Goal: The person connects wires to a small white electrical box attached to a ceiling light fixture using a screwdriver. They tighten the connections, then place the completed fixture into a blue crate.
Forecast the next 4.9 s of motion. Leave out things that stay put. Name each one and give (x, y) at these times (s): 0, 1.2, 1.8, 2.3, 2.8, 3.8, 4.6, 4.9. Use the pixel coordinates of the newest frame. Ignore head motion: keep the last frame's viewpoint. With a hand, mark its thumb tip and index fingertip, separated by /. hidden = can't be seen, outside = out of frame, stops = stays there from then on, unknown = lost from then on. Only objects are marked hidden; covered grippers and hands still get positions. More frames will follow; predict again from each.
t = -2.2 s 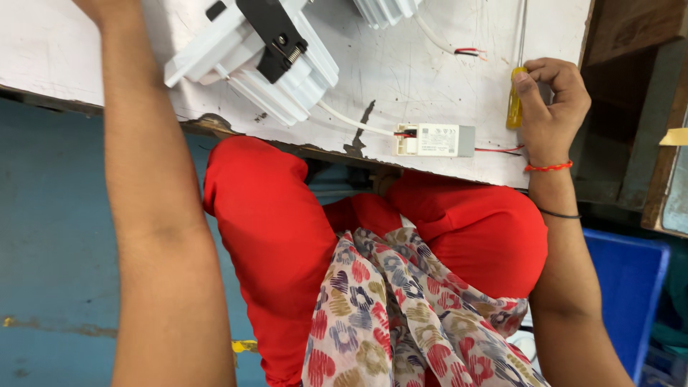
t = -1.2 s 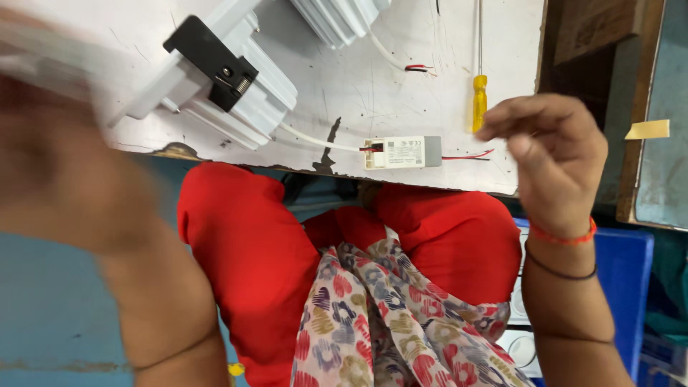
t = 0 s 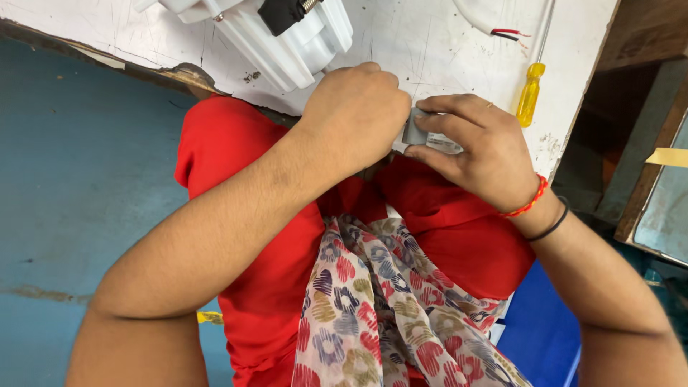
small white driver box: (432, 134) (438, 127) (447, 121) (435, 168) (427, 161) (361, 74) (184, 29) (175, 18)
small grey terminal cover: (416, 127) (420, 121) (434, 125) (443, 152) (422, 126) (366, 55) hidden hidden
left hand: (382, 124)/(382, 116) (410, 133)/(412, 101) (430, 137)/(440, 91) (455, 190)/(421, 144) (438, 183)/(410, 155) (387, 105)/(356, 81) (144, 61)/(75, 47) (192, 38)/outside
right hand: (414, 152)/(423, 120) (422, 144)/(439, 104) (437, 135)/(442, 102) (459, 89)/(422, 128) (457, 53)/(423, 119) (415, 129)/(417, 81) (414, 82)/(424, 55) (417, 81)/(426, 54)

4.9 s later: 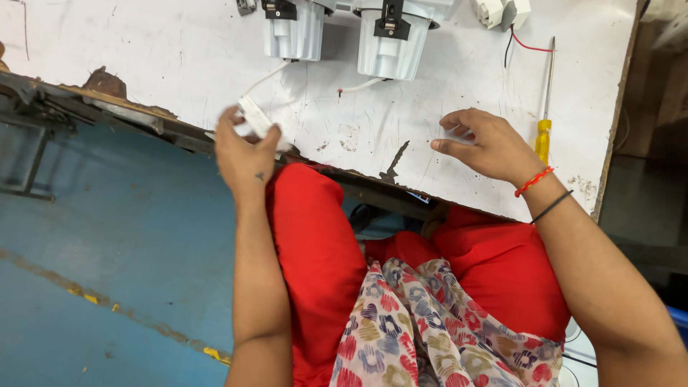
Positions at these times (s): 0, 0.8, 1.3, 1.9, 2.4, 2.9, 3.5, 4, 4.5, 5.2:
white twin ceiling light fixture: (344, 22) (344, 22) (344, 22) (344, 22) (344, 22) (344, 22) hidden hidden (329, 88) (333, 99)
small white driver box: (261, 121) (293, 175) stops
small white driver box: (516, 11) (516, 11) (516, 11) (516, 11) (524, 12) (547, 78) hidden hidden hidden hidden
left hand: (270, 132)/(228, 113) (179, 102)/(169, 91) unknown
right hand: (434, 147)/(446, 127) (448, 143)/(457, 125) (431, 154)/(439, 132) (500, 43)/(513, 30) (532, 17)/outside (600, 46)/(587, 38) (464, 158)/(463, 126) (435, 130)/(451, 101) (447, 103)/(444, 101) (477, 128)/(472, 130)

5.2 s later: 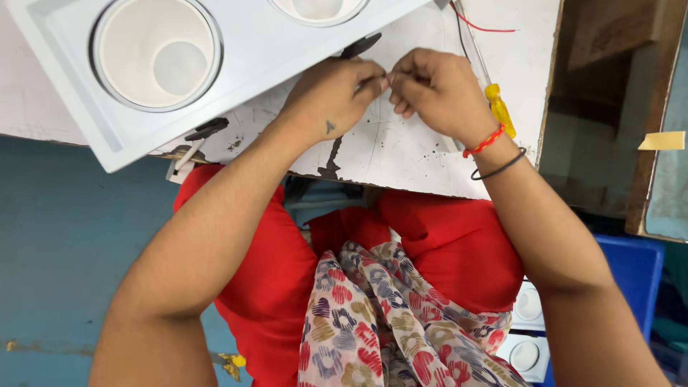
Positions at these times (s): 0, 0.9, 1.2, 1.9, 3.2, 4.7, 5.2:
small white driver box: hidden hidden (432, 90) (450, 103) (436, 141) stops
left hand: (382, 85)/(380, 86) (377, 51)/(387, 58) (379, 57)/(386, 70) (386, 77)/(387, 84) (393, 136)/(400, 135) (385, 122)/(386, 119) (363, 153)/(366, 149)
right hand: (400, 81)/(394, 84) (400, 60)/(398, 63) (395, 79)/(404, 76) (438, 114)/(459, 74) (432, 165)/(432, 127) stops

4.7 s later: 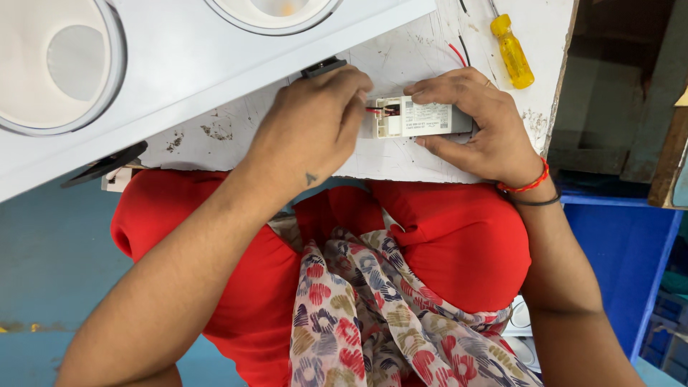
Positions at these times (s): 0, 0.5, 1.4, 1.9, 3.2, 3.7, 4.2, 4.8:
small white driver box: (423, 117) (422, 118) (426, 116) (426, 119) (426, 128) (424, 144) (425, 148) (416, 149)
left hand: (362, 97)/(364, 92) (340, 135)/(344, 129) (375, 105)/(370, 101) (377, 115)/(381, 109) (378, 128)/(376, 120) (376, 141)/(374, 129) (382, 140)/(381, 136) (372, 136)/(366, 127)
right hand: (425, 142)/(420, 101) (424, 143)/(419, 102) (428, 140)/(424, 100) (427, 145)/(421, 105) (431, 151)/(420, 116) (424, 166)/(419, 132) (426, 171)/(417, 138) (418, 173)/(409, 141)

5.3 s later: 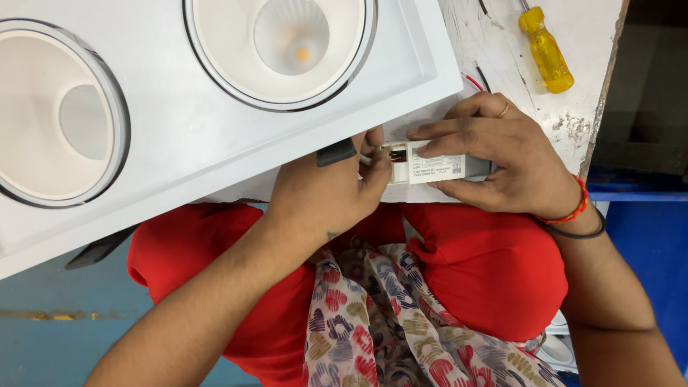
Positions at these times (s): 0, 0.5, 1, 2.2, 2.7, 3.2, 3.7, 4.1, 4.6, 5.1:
small white driver box: (434, 162) (431, 164) (425, 166) (425, 168) (424, 165) (424, 168) (423, 166) (424, 165) (411, 171) (405, 169)
left hand: (384, 157)/(374, 148) (381, 160)/(370, 155) (378, 161)/(367, 153) (374, 164)/(369, 147) (373, 163)/(368, 153) (370, 175)/(365, 154) (361, 167)/(353, 142) (357, 166)/(352, 158) (376, 159)/(374, 155) (382, 159)/(383, 160)
right hand: (437, 184)/(426, 154) (434, 188)/(422, 155) (430, 190)/(415, 157) (428, 190)/(412, 161) (428, 189)/(412, 158) (427, 190)/(410, 159) (427, 189)/(412, 158) (425, 191)/(411, 156) (411, 153)/(402, 142) (414, 148)/(415, 145)

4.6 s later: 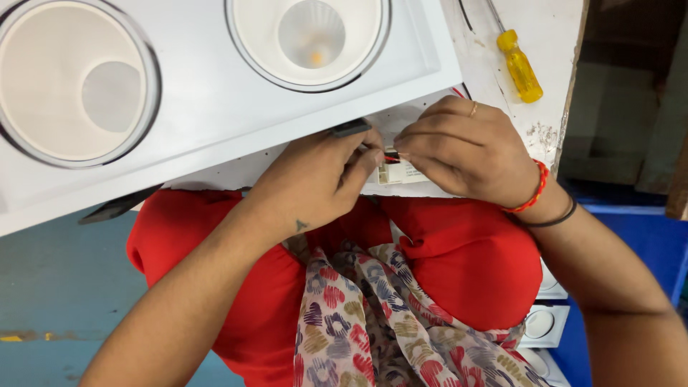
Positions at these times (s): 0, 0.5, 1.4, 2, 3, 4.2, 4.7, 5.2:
small white driver box: (409, 170) (403, 168) (426, 159) (429, 154) (428, 160) stops
left hand: (378, 157)/(375, 155) (382, 158)/(382, 160) (388, 147)/(385, 143) (386, 153)/(385, 148) (388, 155)/(383, 147) (372, 158)/(364, 146) (379, 162)/(371, 154) (382, 170)/(370, 158)
right hand: (407, 154)/(402, 142) (410, 150)/(413, 145) (413, 149)/(424, 142) (415, 174)/(421, 132) (414, 179)/(418, 137) (411, 183)/(420, 145) stops

